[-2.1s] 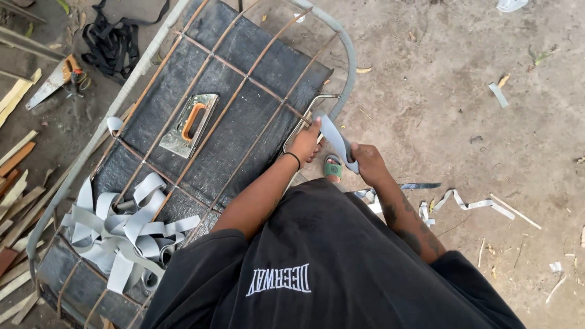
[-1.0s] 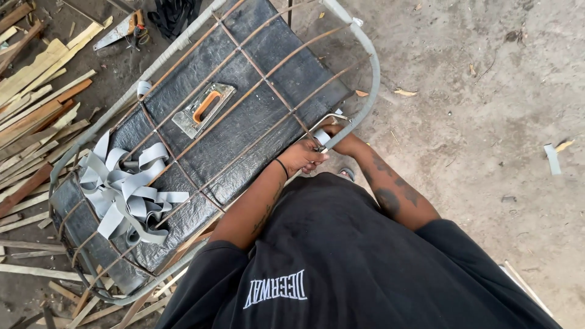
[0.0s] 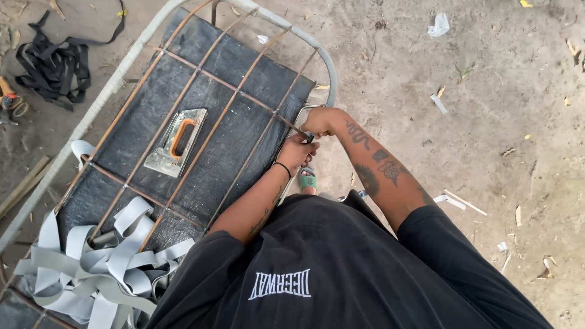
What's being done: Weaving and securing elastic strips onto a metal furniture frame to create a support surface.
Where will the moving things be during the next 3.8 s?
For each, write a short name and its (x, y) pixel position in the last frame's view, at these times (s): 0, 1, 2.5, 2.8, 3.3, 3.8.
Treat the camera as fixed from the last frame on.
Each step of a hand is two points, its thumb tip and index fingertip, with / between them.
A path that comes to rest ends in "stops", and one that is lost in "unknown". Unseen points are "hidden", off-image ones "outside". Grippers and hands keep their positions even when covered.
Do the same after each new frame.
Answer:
grey elastic strip: (309, 138) (303, 137) (306, 171) (299, 144) (293, 140) (316, 134)
left hand: (318, 143)/(314, 140) (305, 129)/(310, 146) (300, 142)/(304, 155) (299, 141)/(309, 148) (305, 145)/(303, 145) (314, 129)/(307, 143)
right hand: (304, 128)/(316, 139) (290, 138)/(295, 142) (308, 158)/(313, 171) (292, 140)/(295, 147) (308, 125)/(306, 155) (322, 138)/(333, 143)

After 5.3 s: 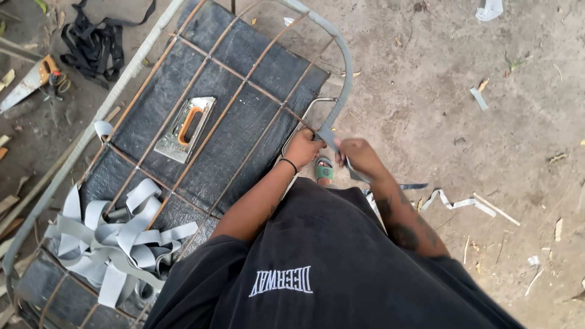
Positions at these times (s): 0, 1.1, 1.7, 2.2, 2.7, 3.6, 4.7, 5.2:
grey elastic strip: (329, 140) (294, 133) (306, 147) (319, 154) (291, 134) (315, 149) (304, 147) (309, 154)
left hand: (321, 140)/(322, 138) (297, 132)/(302, 146) (315, 164)/(320, 156) (313, 148)/(304, 149) (297, 134)/(300, 150) (304, 159)/(296, 147) (303, 163)/(303, 158) (300, 164)/(290, 159)
right hand: (336, 142)/(339, 158) (294, 135)/(290, 135) (310, 137)/(328, 144) (311, 149)/(323, 154) (296, 138)/(291, 139) (323, 155)/(324, 168) (304, 125)/(299, 155) (316, 162)/(324, 175)

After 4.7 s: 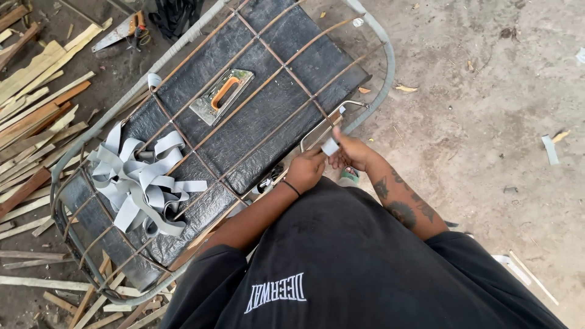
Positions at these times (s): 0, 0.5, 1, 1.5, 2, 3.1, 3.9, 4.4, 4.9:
grey elastic strip: (330, 146) (333, 155) (318, 142) (324, 147) (330, 156) (325, 148) hidden hidden hidden
long grey elastic strip: hidden hidden hidden hidden hidden hidden (196, 187) (217, 185) (280, 193)
left hand: (324, 161)/(326, 157) (322, 162)/(314, 155) (322, 143)/(316, 161) (320, 153)/(322, 152) (318, 160)/(326, 148) (317, 155)/(323, 139) (294, 165)/(304, 138) (314, 164)/(322, 142) (311, 166)/(313, 139)
right hand: (336, 125)/(324, 153) (337, 164)/(343, 179) (313, 142)/(308, 140) (332, 126)/(327, 158) (330, 157)/(329, 170) (327, 152)/(332, 154) (206, 189)/(202, 178) (273, 204)/(263, 187) unknown

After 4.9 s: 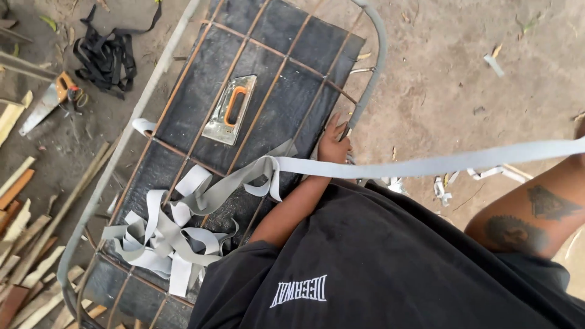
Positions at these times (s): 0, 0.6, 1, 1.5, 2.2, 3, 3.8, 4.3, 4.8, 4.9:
long grey elastic strip: (346, 168) (381, 161) (322, 177) (272, 217) (343, 117) (354, 121) (339, 124) (331, 123) (359, 126) (378, 141)
left hand: (346, 138)/(338, 112) (351, 136)/(341, 112) (349, 137)/(338, 110) (348, 135)/(341, 112) (349, 134)/(335, 115) (356, 132)/(346, 129) (346, 113)/(346, 135) (337, 121)/(345, 134) (377, 132)/(364, 125) (400, 153)/(399, 148)

